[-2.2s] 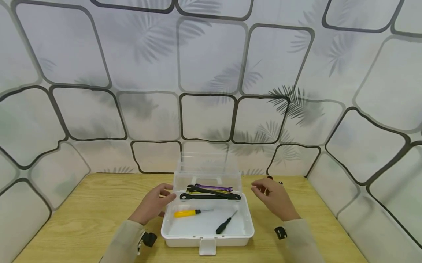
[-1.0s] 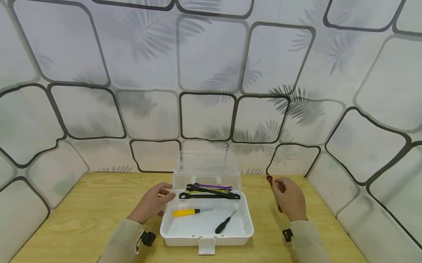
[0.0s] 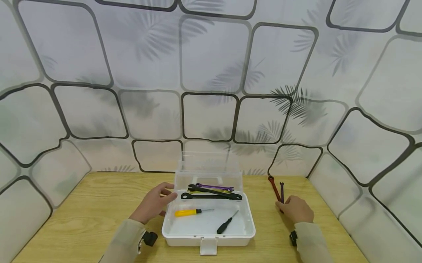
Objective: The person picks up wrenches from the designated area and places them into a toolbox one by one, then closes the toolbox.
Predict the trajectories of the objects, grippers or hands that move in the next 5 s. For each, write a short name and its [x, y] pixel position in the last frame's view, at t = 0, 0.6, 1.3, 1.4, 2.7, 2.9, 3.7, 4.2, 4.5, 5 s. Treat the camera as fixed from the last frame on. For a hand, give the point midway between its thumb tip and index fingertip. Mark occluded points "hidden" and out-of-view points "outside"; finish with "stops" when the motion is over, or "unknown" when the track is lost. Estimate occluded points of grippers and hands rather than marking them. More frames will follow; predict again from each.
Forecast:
purple wrench: [282, 194] [282, 194] [281, 195] [281, 195] [283, 194] [283, 196] [280, 185] [272, 173] [269, 173] [263, 174]
right hand: [280, 206] [283, 208] [285, 209] [285, 209] [285, 204] [284, 205] [284, 196] [276, 188] [274, 188] [270, 190]

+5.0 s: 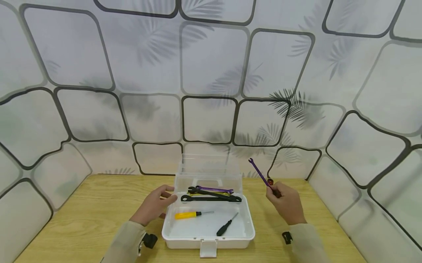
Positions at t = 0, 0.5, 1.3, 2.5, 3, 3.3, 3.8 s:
purple wrench: [262, 176] [256, 179] [247, 184] [216, 190] [216, 190] [216, 192] [216, 198]
right hand: [269, 191] [265, 193] [256, 196] [230, 195] [228, 194] [229, 193] [253, 185]

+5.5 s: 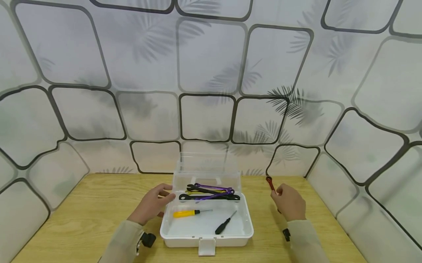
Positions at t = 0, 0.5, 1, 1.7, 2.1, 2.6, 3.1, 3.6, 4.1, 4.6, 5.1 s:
red wrench: [272, 186] [274, 193] [275, 193] [275, 194] [275, 194] [275, 193] [274, 192] [275, 195] [275, 191] [275, 190] [271, 189]
right hand: [273, 193] [276, 207] [278, 209] [277, 211] [279, 210] [279, 210] [280, 210] [278, 210] [279, 204] [279, 201] [278, 201]

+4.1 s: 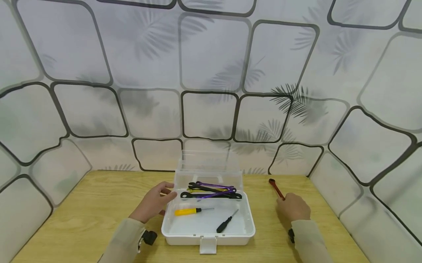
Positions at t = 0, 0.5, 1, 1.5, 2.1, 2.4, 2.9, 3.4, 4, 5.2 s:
red wrench: [278, 191] [278, 189] [275, 189] [272, 188] [270, 184] [268, 179] [266, 175] [265, 172] [261, 173] [252, 178]
right hand: [281, 203] [281, 200] [280, 200] [278, 199] [275, 193] [273, 190] [272, 187] [271, 186] [269, 186] [260, 189]

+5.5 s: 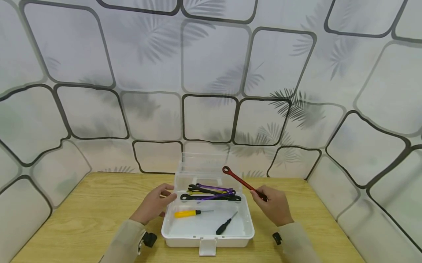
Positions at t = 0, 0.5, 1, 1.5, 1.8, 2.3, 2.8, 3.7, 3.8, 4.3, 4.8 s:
red wrench: [243, 183] [231, 184] [218, 185] [214, 188] [214, 189] [221, 188] stops
right hand: [254, 193] [240, 194] [228, 195] [224, 194] [228, 190] [246, 184] [252, 193] [243, 189] stops

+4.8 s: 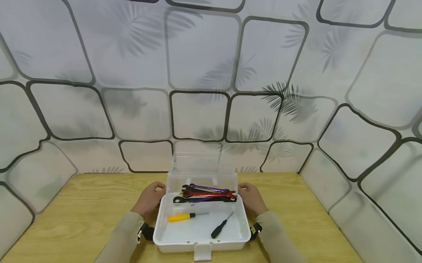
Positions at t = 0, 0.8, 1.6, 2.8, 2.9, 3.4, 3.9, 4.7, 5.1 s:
white toolbox with clear lid: [202, 210] [202, 209] [204, 208] [205, 203] [204, 203] [206, 198] [207, 195] [208, 189] [209, 188]
left hand: [168, 189] [168, 188] [168, 184] [166, 169] [166, 169] [167, 170] [172, 173] [180, 181] [180, 182]
right hand: [236, 188] [236, 187] [238, 184] [243, 174] [243, 173] [246, 171] [245, 174] [237, 180] [237, 182]

